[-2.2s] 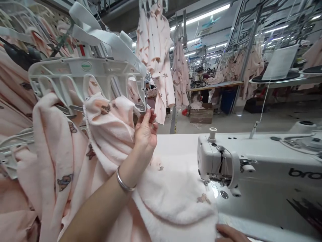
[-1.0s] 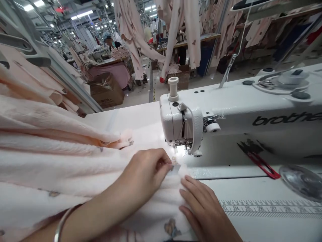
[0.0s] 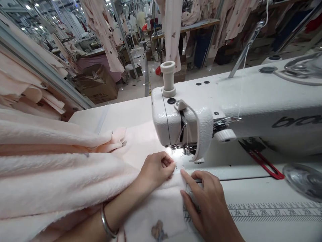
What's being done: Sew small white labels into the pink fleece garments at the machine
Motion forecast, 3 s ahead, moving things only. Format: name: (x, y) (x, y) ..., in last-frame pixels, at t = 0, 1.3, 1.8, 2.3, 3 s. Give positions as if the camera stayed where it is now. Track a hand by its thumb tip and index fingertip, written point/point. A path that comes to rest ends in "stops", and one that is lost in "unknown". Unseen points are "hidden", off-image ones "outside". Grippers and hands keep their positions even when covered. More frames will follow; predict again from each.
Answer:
pink fleece garment: (101, 171) (96, 173) (93, 166) (91, 168) (92, 169)
small white label: (178, 167) (178, 167) (173, 156) (173, 153) (170, 153)
left hand: (174, 165)/(171, 171) (171, 199)/(178, 176) (166, 183)/(173, 166) (165, 182)/(172, 164) (165, 176)/(171, 162)
right hand: (186, 192)/(184, 172) (185, 190)/(183, 171) (177, 175)/(176, 161) (193, 163)/(177, 153) (192, 174)/(174, 158)

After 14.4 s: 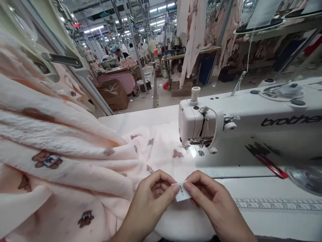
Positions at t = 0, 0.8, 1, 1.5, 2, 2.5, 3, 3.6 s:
pink fleece garment: (96, 175) (130, 162) (134, 159) (135, 158) (132, 158) stops
small white label: (182, 192) (191, 160) (190, 159) (190, 159) (190, 159) (191, 160) (189, 154) (188, 152)
left hand: (182, 186)/(176, 189) (187, 157)/(186, 160) (185, 159)/(185, 160) (184, 160)/(186, 160) (185, 169)/(188, 160) (185, 179)/(191, 165) (181, 170)/(188, 161) (180, 168)/(187, 159)
right hand: (186, 182)/(188, 194) (199, 173)/(196, 167) (198, 174)/(195, 162) (198, 175)/(196, 161) (197, 175)/(194, 161) (203, 177)/(194, 161) (204, 179)/(192, 158) (199, 169)/(192, 156)

